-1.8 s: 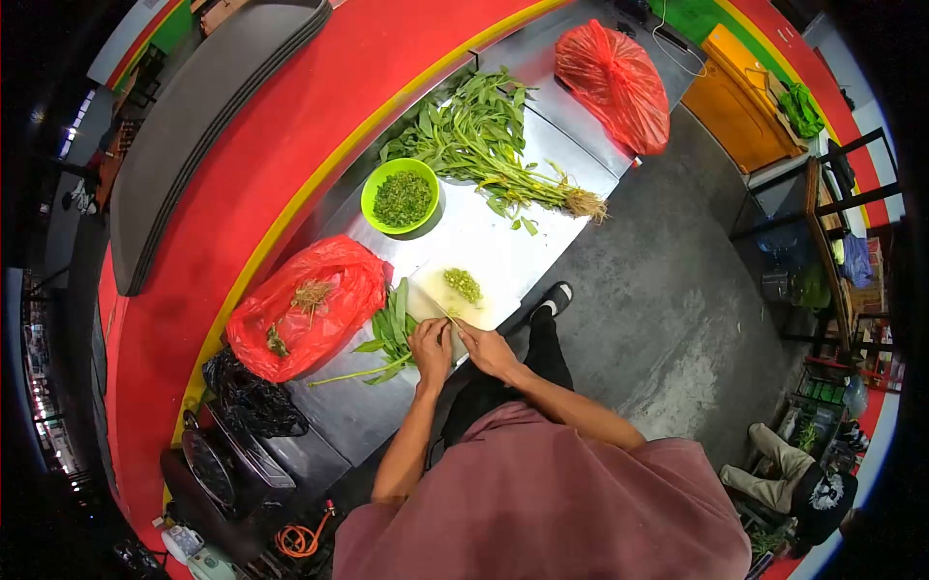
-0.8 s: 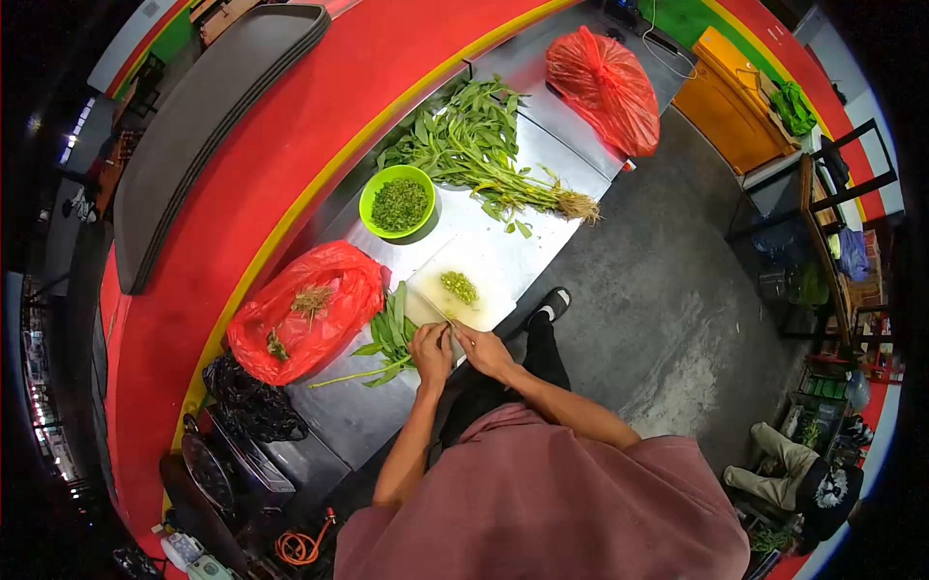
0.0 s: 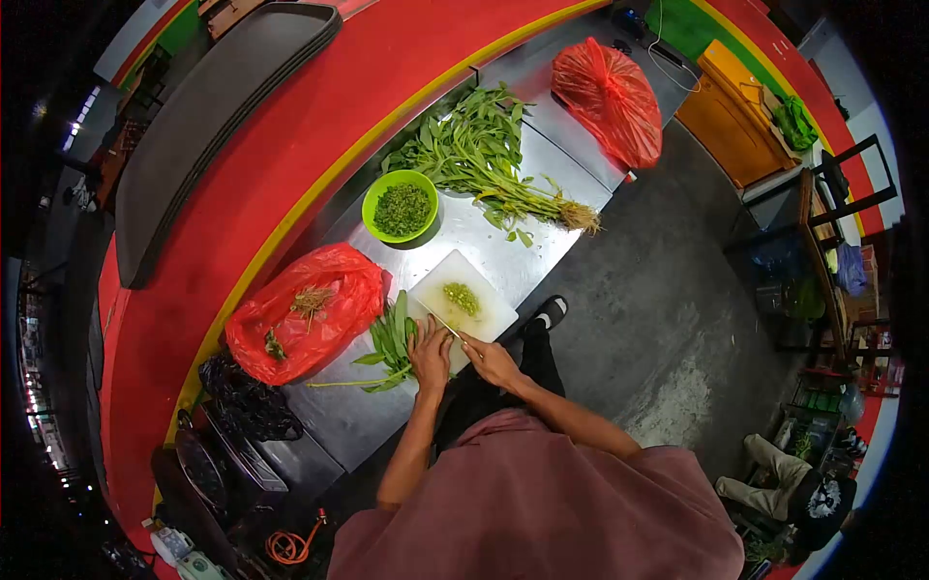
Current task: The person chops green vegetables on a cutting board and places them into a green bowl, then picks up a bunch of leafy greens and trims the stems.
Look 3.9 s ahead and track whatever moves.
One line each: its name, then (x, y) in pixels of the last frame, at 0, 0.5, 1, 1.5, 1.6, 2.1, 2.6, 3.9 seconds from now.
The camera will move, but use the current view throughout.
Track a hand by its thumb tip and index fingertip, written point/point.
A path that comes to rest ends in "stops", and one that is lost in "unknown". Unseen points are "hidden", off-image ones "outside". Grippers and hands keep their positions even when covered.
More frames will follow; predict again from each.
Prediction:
left hand: (449, 334)/(448, 326) (452, 341)/(451, 334) (462, 346)/(462, 339) (461, 345)/(460, 340) (462, 346)/(461, 341) (462, 350)/(462, 343) stops
right hand: (463, 343)/(457, 325) (471, 349)/(464, 331) (477, 353)/(469, 333) stops

